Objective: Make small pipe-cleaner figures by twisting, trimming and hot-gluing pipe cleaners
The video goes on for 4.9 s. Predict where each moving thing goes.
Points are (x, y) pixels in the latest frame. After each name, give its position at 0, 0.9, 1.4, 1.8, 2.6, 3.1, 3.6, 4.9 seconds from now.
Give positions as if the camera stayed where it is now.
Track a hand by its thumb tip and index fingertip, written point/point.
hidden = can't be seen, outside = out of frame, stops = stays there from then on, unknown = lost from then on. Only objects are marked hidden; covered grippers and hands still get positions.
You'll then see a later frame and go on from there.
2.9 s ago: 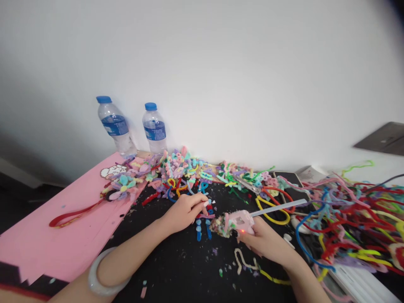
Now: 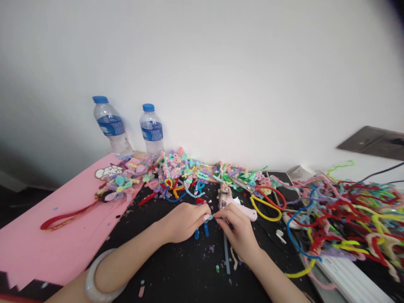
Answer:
red and blue pipe-cleaner figure: (201, 221) (202, 220) (202, 220) (202, 219) (201, 219) (202, 218) (204, 216) (205, 213)
left hand: (207, 215)/(208, 220) (204, 208)/(203, 215) (204, 210)/(202, 217) (204, 210)/(202, 217) (204, 209)/(202, 218) (205, 208)/(202, 217) (206, 207)/(200, 217) (204, 203)/(199, 214)
right hand: (219, 217)/(213, 219) (214, 222)/(212, 229) (215, 225)/(210, 224) (212, 225)/(207, 227) (211, 225)/(206, 229) (272, 197)/(265, 191) (279, 190)/(291, 186) (261, 184)/(261, 175)

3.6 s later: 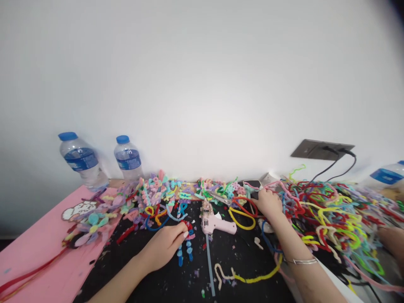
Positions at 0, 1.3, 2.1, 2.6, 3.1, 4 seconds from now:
left hand: (186, 231)/(182, 242) (185, 227)/(181, 239) (174, 214)/(174, 225) (161, 204)/(163, 196) (169, 210)/(170, 200) (166, 213)/(167, 212)
right hand: (253, 198)/(261, 193) (237, 196)/(236, 188) (242, 206)/(239, 200) (227, 212)/(224, 208) stops

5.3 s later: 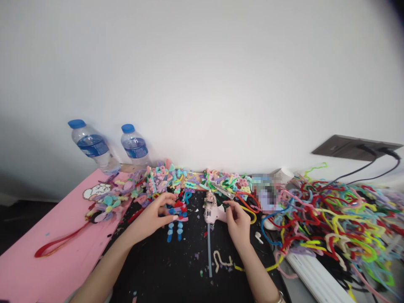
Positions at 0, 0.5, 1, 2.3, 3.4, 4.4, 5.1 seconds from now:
red and blue pipe-cleaner figure: (177, 218) (140, 235) stops
light blue pipe cleaner: hidden (168, 211) (168, 211) (194, 215) (199, 234) (201, 224) (204, 234)
left hand: (176, 215)/(176, 200) (144, 227)/(147, 214) (156, 206)/(156, 207) (198, 213)/(196, 220) (197, 245)/(189, 251) (195, 224)/(196, 228) (198, 234)/(198, 246)
right hand: (228, 207)/(224, 204) (228, 207)/(224, 204) (229, 207)/(225, 204) (203, 227)/(201, 226) (203, 228)/(205, 229) (208, 221)/(208, 226) (196, 240)/(203, 235)

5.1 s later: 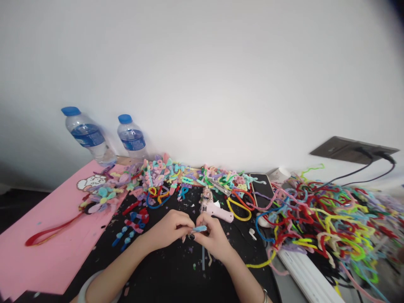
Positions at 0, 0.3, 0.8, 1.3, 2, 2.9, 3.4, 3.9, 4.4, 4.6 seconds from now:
light blue pipe cleaner: (199, 229) (197, 231) (198, 233) (199, 231) (198, 224) (198, 223) (198, 219) (199, 222) (191, 225) (191, 224)
left hand: (193, 229)/(193, 240) (196, 231)/(192, 241) (197, 239)/(190, 241) (200, 233)/(193, 247) (193, 227)/(197, 221) (193, 223)/(197, 227) (192, 219)/(195, 219) (197, 225)/(196, 233) (192, 224)/(186, 231) (192, 224)/(184, 229)
right hand: (191, 234)/(198, 230) (199, 223)/(205, 237) (203, 224)/(205, 236) (204, 223)/(206, 237) (206, 216)/(209, 229) (203, 219)/(211, 231) (206, 216)/(210, 229) (201, 218)/(201, 229) (197, 223)/(198, 230) (198, 223)/(198, 229)

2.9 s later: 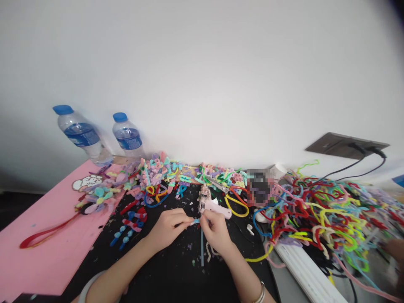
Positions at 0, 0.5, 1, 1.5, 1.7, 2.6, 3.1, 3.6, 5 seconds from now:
light blue pipe cleaner: (196, 221) (196, 217) (197, 219) (190, 222) (190, 221) (196, 219) (193, 209) (193, 208) (182, 195)
left hand: (191, 220)/(195, 224) (190, 217)/(194, 216) (195, 223)/(195, 230) (190, 222)/(185, 228) (190, 221)/(182, 227) (192, 218)/(192, 222) (189, 209)/(190, 216) (188, 209)/(190, 212) (176, 198)/(179, 200)
right hand: (201, 217)/(209, 228) (204, 213)/(208, 226) (199, 216)/(199, 226) (195, 220)/(196, 227) (196, 220)/(196, 226) (205, 214)/(207, 226) stops

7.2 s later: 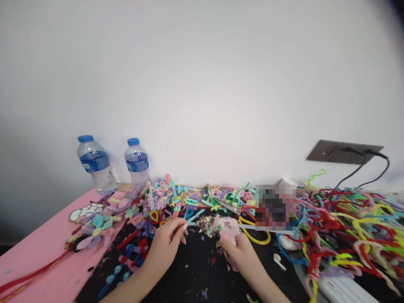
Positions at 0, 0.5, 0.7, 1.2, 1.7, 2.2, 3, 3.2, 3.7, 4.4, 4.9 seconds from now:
pink hot glue gun: (227, 227) (227, 227) (227, 226) (229, 226) (229, 225) (228, 228) (227, 229) (225, 230) (222, 235) (221, 237) (224, 235)
right hand: (218, 236)/(227, 253) (219, 236)/(227, 253) (219, 235)/(228, 252) (221, 233)/(228, 249) (222, 235)/(230, 248) (223, 234)/(225, 242) (221, 236)/(218, 236) (220, 237)/(217, 238) (217, 243)/(212, 237) (216, 245)/(212, 247) (218, 242)/(214, 241)

